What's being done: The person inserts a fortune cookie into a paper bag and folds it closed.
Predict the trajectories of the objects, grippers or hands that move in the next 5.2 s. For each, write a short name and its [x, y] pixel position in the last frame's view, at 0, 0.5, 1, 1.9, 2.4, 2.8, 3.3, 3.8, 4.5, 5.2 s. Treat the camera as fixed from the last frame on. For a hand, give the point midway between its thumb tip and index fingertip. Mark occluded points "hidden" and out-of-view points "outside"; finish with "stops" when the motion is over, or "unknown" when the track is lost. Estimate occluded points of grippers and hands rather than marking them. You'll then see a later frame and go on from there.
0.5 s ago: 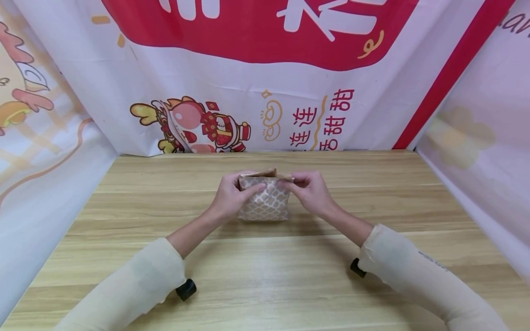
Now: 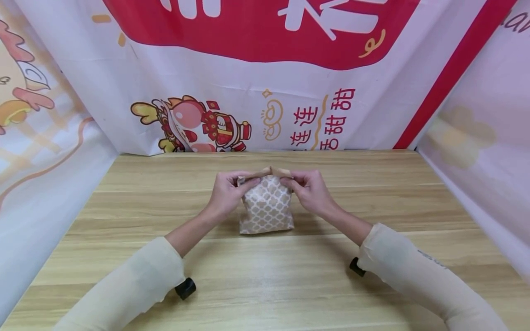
left hand: [256, 178] [257, 179] [261, 180] [260, 176] [258, 182] [263, 195] [262, 202] [259, 176] [264, 180] [259, 179]
right hand: [277, 181] [277, 182] [275, 179] [270, 177] [275, 174] [271, 192] [269, 197] [272, 173] [274, 170] [272, 174]

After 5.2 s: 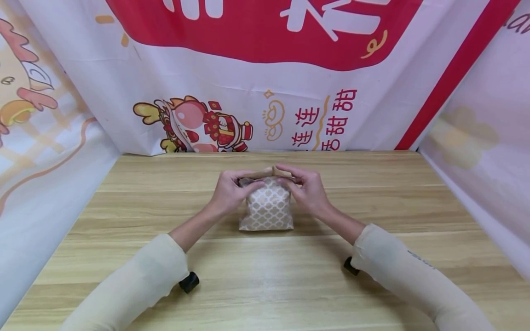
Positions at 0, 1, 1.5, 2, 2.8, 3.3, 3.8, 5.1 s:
patterned brown paper bag: [267, 202] [271, 213] [269, 212] [273, 211] [270, 202] [273, 204] stops
left hand: [261, 179] [254, 186] [252, 189] [259, 185] [262, 182] [283, 182] [272, 182] [253, 184]
right hand: [273, 174] [284, 182] [289, 187] [284, 186] [284, 183] [284, 183] [289, 183] [292, 183]

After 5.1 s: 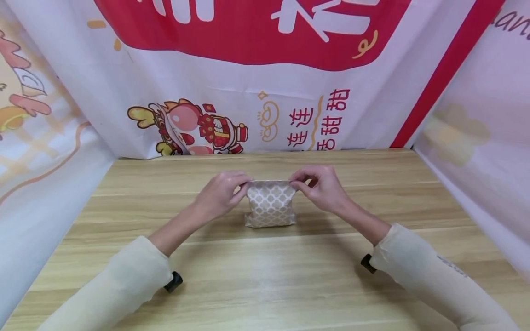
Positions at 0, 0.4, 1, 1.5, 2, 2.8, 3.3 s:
patterned brown paper bag: [271, 204] [271, 204] [271, 203] [270, 207] [271, 210] [267, 220] [267, 220]
left hand: [248, 185] [269, 182] [279, 181] [267, 182] [253, 182] [246, 194] [247, 195]
right hand: [287, 183] [285, 182] [284, 183] [287, 185] [289, 183] [280, 190] [278, 192]

